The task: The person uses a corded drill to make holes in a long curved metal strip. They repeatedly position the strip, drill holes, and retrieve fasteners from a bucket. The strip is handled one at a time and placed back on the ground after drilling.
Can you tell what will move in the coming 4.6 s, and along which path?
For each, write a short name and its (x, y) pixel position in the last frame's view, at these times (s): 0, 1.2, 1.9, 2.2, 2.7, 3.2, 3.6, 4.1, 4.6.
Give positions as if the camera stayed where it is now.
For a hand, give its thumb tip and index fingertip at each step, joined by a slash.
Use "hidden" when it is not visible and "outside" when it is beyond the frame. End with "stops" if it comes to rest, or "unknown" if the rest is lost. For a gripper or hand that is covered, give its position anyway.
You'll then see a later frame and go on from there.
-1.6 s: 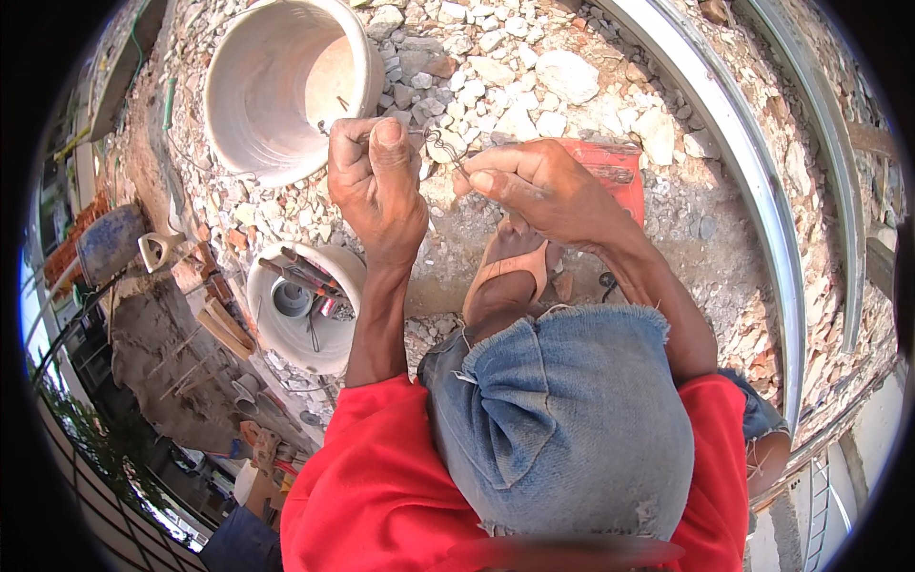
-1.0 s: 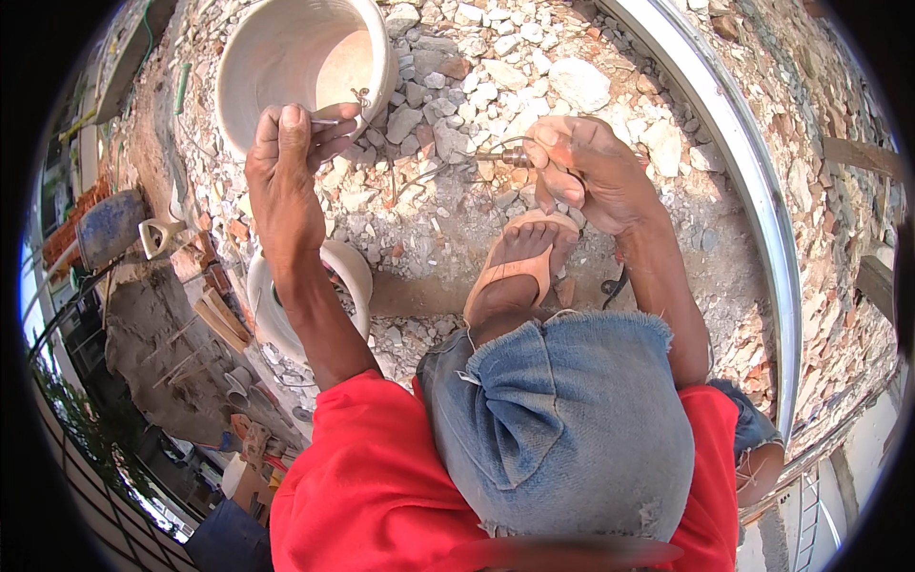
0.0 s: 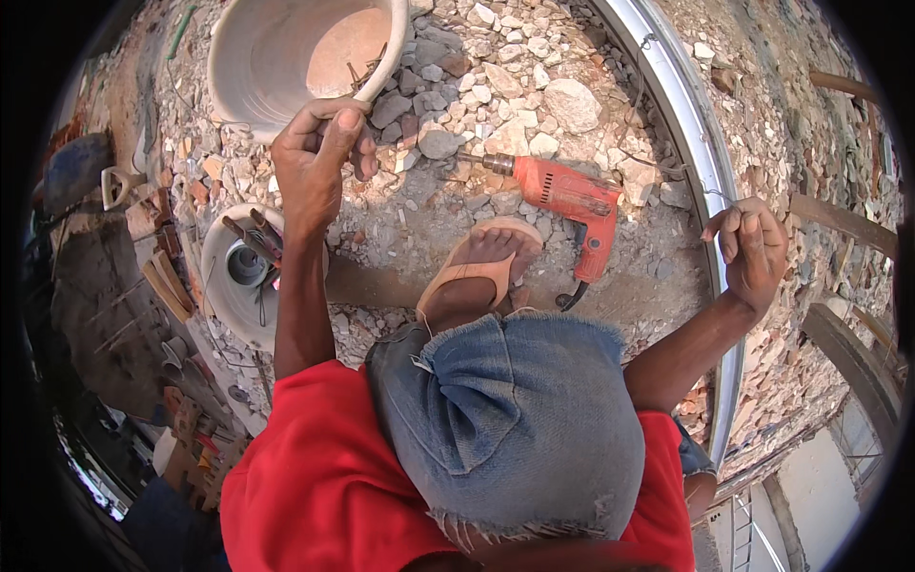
thin bent tie wire: (665, 157) (427, 166) (489, 145) (493, 139) (505, 128) (501, 104) (493, 110) (482, 133) (503, 137)
long rusty nail: hidden hidden hidden hidden hidden (535, 97) (496, 75) (460, 87) (440, 84)
left hand: (348, 121)/(359, 117) (414, 161)/(434, 184) (485, 157)/(452, 166) (466, 143)/(451, 133) (488, 125)/(469, 114) (488, 85)/(475, 97) (457, 87)/(436, 73) (462, 105)/(477, 112) (448, 89)/(462, 132)
right hand: (757, 211)/(731, 209) (483, 168)/(481, 145) (522, 159)/(516, 139) (515, 143)/(509, 133) (522, 139)/(520, 133) (487, 130)/(478, 120) (521, 128)/(506, 109) (505, 152)/(497, 113) (471, 177)/(474, 123)

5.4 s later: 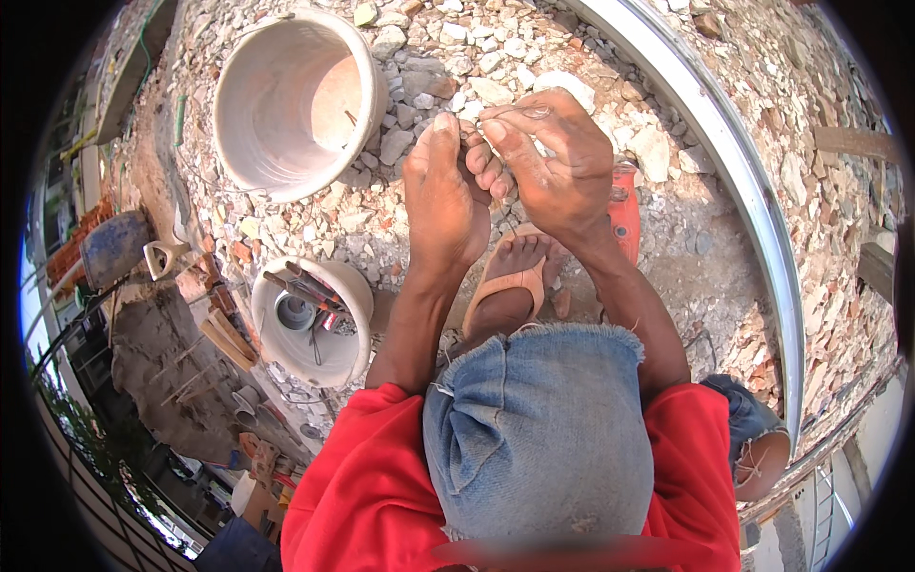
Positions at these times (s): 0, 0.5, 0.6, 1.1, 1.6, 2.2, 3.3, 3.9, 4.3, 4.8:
thin bent tie wire: (493, 136) (478, 128) (477, 131) (477, 107) (457, 124) (465, 108) (470, 143) (569, 149) (531, 168) hidden
long rusty nail: (463, 126) (434, 103) (428, 99) (434, 77) (427, 75) (419, 72) hidden (433, 105) (388, 186) (297, 99)
left hand: (434, 118)/(469, 141) (445, 110)/(455, 118) (450, 101)/(456, 112) (457, 76)/(462, 86) (431, 77)/(439, 87) (415, 72)/(440, 76) (421, 109)/(436, 112) (427, 106)/(434, 119) (371, 165)/(389, 177) (306, 88)/(313, 104)
right hand: (495, 131)/(492, 125) (495, 134)/(496, 125) (493, 129)/(497, 130) (493, 128)/(501, 92) (482, 148)/(481, 84) (522, 132)/(492, 99) (503, 173)/(478, 148) (502, 201)/(473, 174) (553, 180)/(532, 167) unknown

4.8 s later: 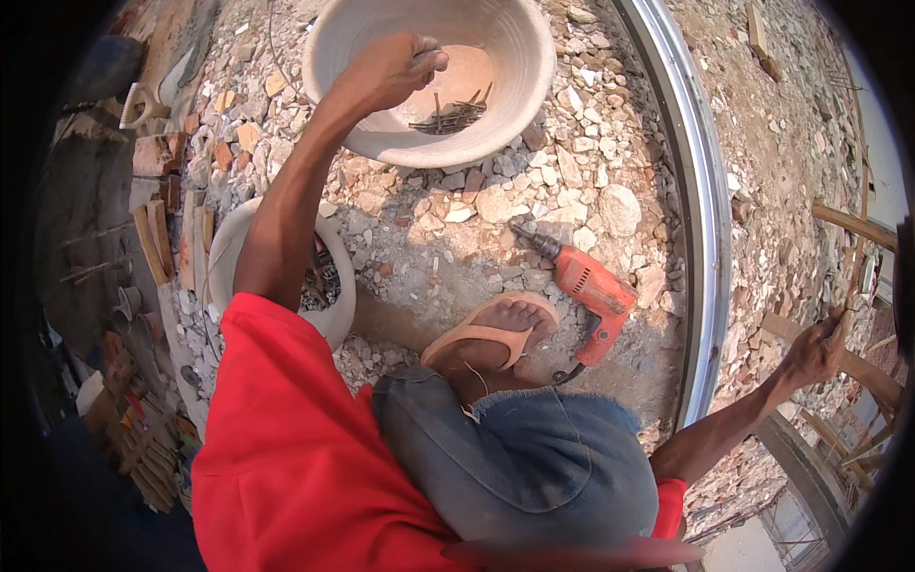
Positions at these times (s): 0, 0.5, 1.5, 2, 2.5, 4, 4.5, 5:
red corded electric drill: (592, 286) (600, 287) (652, 326) (660, 335) (657, 344) (658, 338) (664, 347) (665, 346)
long rusty nail: (427, 53) (524, 117) (700, 311) (700, 318) (702, 321) (690, 331) (710, 338) (699, 342)
left hand: (449, 52)/(433, 68) (561, 264)/(552, 272) (670, 306)/(671, 294) (679, 313)/(682, 308) (673, 335)/(677, 325) (668, 322)/(675, 318) (676, 335)/(684, 328) (680, 337)/(685, 328)
right hand: (833, 305)/(849, 299) (541, 294)/(550, 278) (702, 315)/(704, 304) (701, 315)/(704, 310) (703, 315)/(704, 317) (673, 364)/(693, 344) (722, 353)/(729, 332) (696, 369)/(701, 359)

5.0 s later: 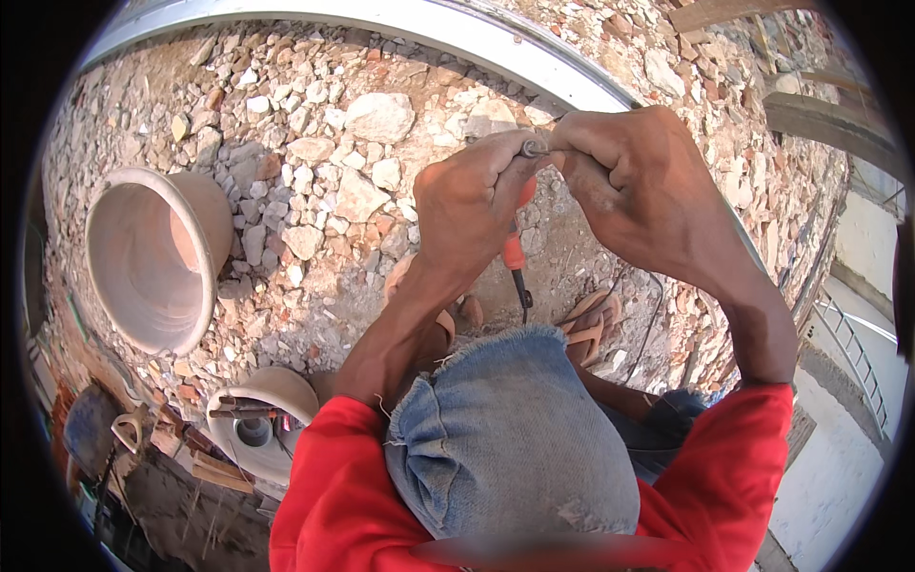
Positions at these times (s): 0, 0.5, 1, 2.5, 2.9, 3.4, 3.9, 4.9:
red corded electric drill: (523, 193) (522, 195) (519, 252) (525, 209) (515, 207) (510, 206) (468, 174) (401, 240)
long rusty nail: (546, 152) (552, 152) (572, 142) hidden (598, 96) (572, 144) (536, 139) (365, 140)
left hand: (537, 161)/(535, 145) (535, 160)/(535, 146) (558, 158)/(556, 134) (546, 180)/(552, 160) (526, 174)/(529, 157) (517, 168)/(519, 164) (519, 463)/(481, 356) (401, 133)/(393, 123)
right hand: (581, 184)/(574, 167) (591, 177)/(577, 152) (584, 168)/(586, 156) (600, 164)/(579, 150) (600, 123)/(585, 128) (586, 142)/(575, 157) (514, 144)/(477, 147) (403, 155)/(389, 130)

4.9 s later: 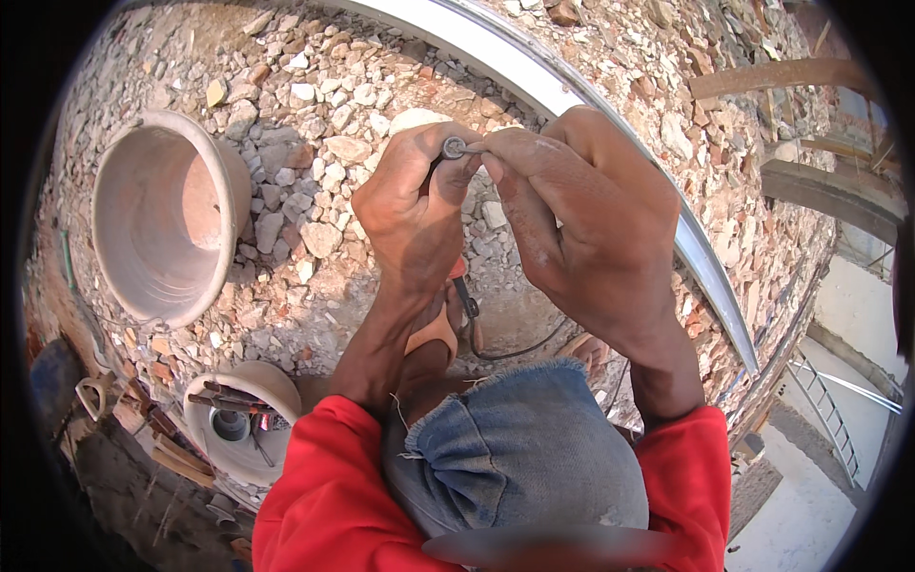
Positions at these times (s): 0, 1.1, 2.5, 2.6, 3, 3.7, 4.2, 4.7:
red corded electric drill: (452, 250) (501, 199) (515, 231) (509, 230) (482, 265) stops
long rusty nail: (469, 149) hidden (569, 170) (560, 156) (555, 176) (578, 141) (544, 198) (529, 201)
left hand: (474, 152)/(465, 141) (527, 163)/(521, 147) (562, 194)/(564, 178) (555, 190)/(558, 174) (533, 177)/(535, 160) (542, 193)/(540, 173) (521, 190)/(525, 172) (514, 187)/(518, 168)
right hand: (496, 172)/(497, 146) (548, 191)/(546, 172) (585, 185)/(588, 182) (582, 170)/(583, 177) (593, 195)/(594, 183) (595, 159)/(568, 166) (561, 215)/(568, 196) (550, 226)/(560, 207)

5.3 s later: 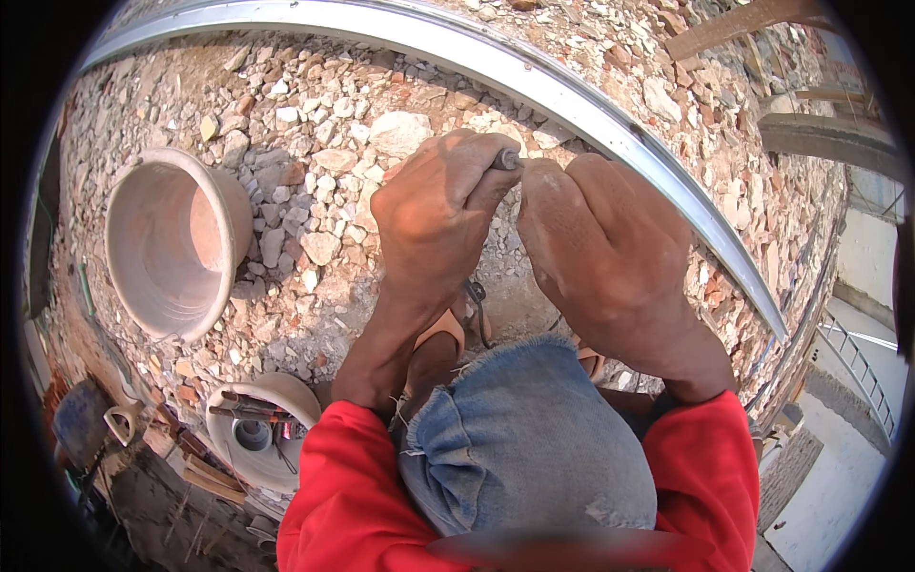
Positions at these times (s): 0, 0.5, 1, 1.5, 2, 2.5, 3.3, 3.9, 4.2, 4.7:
red corded electric drill: (486, 193) (440, 202) (457, 220) (442, 212) (442, 196) (484, 225) (676, 112) (649, 65) (636, 36) (647, 27)
long rusty nail: (520, 162) (533, 91) hidden hidden hidden (138, 256) hidden hidden hidden hidden
left hand: (508, 169)/(503, 147) (472, 168)/(464, 153) (425, 453)/(398, 424) (359, 176)/(353, 154) (343, 154)/(355, 155) (340, 198)/(360, 197) (591, 59)/(616, 64) (548, 37)/(585, 32) (529, 35)/(596, 9) (552, 23)/(609, 16)
right hand: (525, 198)/(523, 170) (548, 106)/(513, 128) (499, 171)/(463, 184) (493, 174)/(468, 186) (519, 152)/(501, 161) (259, 270)/(252, 118) (697, 147)/(695, 152) (676, 99)/(692, 93) (682, 64)/(694, 25) (682, 56)/(692, 69)

